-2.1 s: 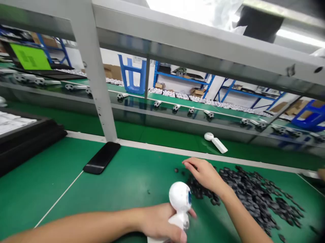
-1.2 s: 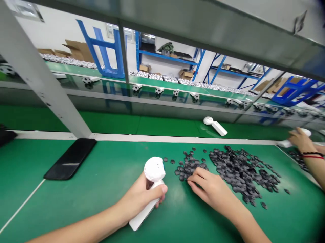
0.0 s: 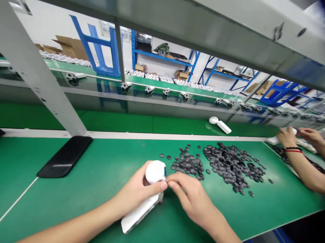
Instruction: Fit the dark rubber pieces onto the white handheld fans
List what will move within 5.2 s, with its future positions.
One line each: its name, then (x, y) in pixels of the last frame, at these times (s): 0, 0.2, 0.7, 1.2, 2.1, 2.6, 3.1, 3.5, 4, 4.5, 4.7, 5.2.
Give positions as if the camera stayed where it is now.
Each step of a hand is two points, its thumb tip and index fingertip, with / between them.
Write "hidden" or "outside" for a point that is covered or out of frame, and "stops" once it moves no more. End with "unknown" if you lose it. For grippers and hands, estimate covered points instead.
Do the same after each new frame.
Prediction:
white handheld fan: (148, 194) (139, 183) (142, 168) (144, 169) (141, 159) (141, 154) (143, 151) (145, 155) (148, 157) (146, 159) (146, 159) (146, 149)
left hand: (167, 184)/(162, 170) (157, 168)/(153, 162) (155, 167)/(149, 148) (159, 185)/(152, 152) (152, 158)/(151, 147) (149, 170)/(152, 154) (150, 166)/(150, 148) (159, 180)/(153, 154) (156, 172)/(154, 158) (153, 174)/(153, 160) (154, 174)/(154, 159) (152, 167)/(152, 152)
right hand: (174, 180)/(168, 181) (183, 157)/(179, 158) (176, 154)/(175, 158) (154, 173)/(157, 177) (182, 146)/(183, 149) (183, 146)/(183, 152) (156, 169)/(158, 170) (154, 171)/(157, 172) (167, 166)/(162, 168) (183, 161)/(180, 162) (182, 163)/(181, 163) (180, 154)/(181, 157)

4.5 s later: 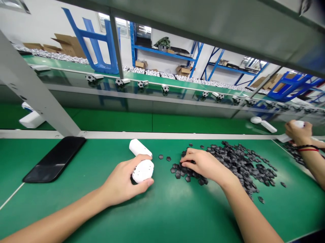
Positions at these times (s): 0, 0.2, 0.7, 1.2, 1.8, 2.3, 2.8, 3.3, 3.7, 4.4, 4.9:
white handheld fan: (142, 162) (141, 162) (138, 152) (132, 150) (140, 154) (145, 154) (133, 147) (139, 160) (145, 161) (133, 148) (174, 105)
dark rubber piece: hidden hidden (177, 155) (177, 154) (153, 173) (153, 176) hidden hidden hidden hidden hidden
left hand: (150, 179)/(150, 163) (150, 179)/(150, 163) (149, 171)/(148, 154) (146, 170)/(147, 154) (153, 187)/(157, 161) (159, 185)/(160, 168) (144, 166)/(134, 136) (154, 180)/(157, 175) (155, 179)/(157, 180) (148, 163)/(148, 160) (163, 116)/(158, 113)
right hand: (183, 164)/(181, 164) (183, 166)/(181, 165) (180, 156)/(181, 159) (180, 156)/(176, 155) (151, 176)/(154, 178) (151, 178)/(157, 184) (179, 154)/(176, 154) (154, 171)/(155, 176) (154, 176)/(158, 180) (176, 154)/(167, 152) (182, 164)/(183, 165)

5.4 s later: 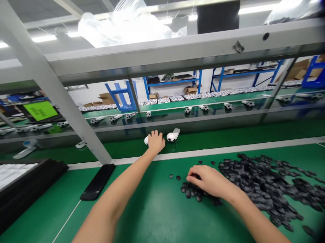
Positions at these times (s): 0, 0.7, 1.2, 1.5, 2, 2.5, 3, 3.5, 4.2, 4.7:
white handheld fan: (147, 140) (151, 142) (155, 141) (160, 168) (166, 203) (165, 208) (159, 209) (159, 208) (159, 201) (164, 187)
left hand: (164, 139)/(161, 135) (154, 147)/(150, 134) (159, 140)/(157, 135) (164, 149)/(164, 147) (171, 187)/(167, 171) (172, 187)/(171, 175) (169, 187)/(170, 179) (169, 188)/(170, 174) (167, 191)/(164, 171) (168, 199)/(164, 170)
right hand: (189, 176)/(190, 182) (189, 186)/(194, 187) (192, 177)/(192, 182) (181, 172)/(181, 176) (169, 186)/(173, 189) (172, 185)/(175, 189) (206, 182)/(206, 183) (198, 176)/(199, 177) (172, 188)/(176, 192) (167, 192)/(174, 195)

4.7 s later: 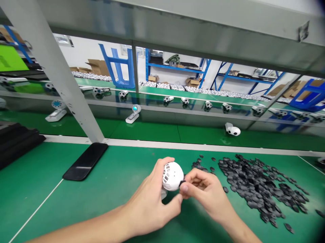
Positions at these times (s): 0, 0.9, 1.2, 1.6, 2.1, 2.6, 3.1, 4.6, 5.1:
white handheld fan: (171, 179) (170, 177) (161, 174) (165, 162) (164, 158) (163, 162) (165, 162) hidden hidden
left hand: (179, 194)/(174, 161) (184, 186)/(176, 165) (178, 172)/(174, 169) (170, 174)/(170, 151) (169, 173)/(166, 155) (170, 179)/(169, 159) (175, 186)/(170, 160) unknown
right hand: (180, 187)/(184, 189) (181, 184)/(181, 189) (207, 156)/(204, 155) (204, 153)/(202, 156) (174, 178)/(175, 184) (177, 175)/(178, 180) (175, 178)/(175, 184) unknown

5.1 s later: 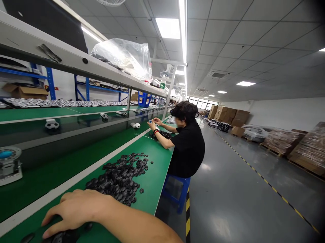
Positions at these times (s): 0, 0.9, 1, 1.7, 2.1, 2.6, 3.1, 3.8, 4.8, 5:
right hand: outside/(44, 229) outside outside outside outside unknown

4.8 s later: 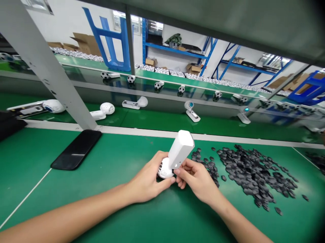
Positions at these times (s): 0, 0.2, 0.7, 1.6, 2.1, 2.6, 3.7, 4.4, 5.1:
white handheld fan: (176, 155) (176, 156) (177, 155) (179, 115) stops
white handheld fan: (101, 113) (101, 113) (101, 113) (125, 117) (130, 109) (140, 109) (167, 178) (172, 174) (172, 179)
left hand: (172, 178)/(175, 159) (172, 179)/(175, 159) (176, 179)/(176, 162) (154, 118)/(148, 113) (137, 111)/(128, 104) (143, 112)/(136, 100) (175, 164)/(172, 148) (179, 163)/(175, 151) (178, 162)/(174, 150)
right hand: (174, 169)/(177, 174) (172, 171)/(176, 174) (171, 168)/(174, 175) (191, 166)/(186, 166) (195, 170)/(192, 172) (196, 155)/(195, 162) (175, 166)/(175, 170) (190, 159)/(186, 163) (211, 167)/(214, 172)

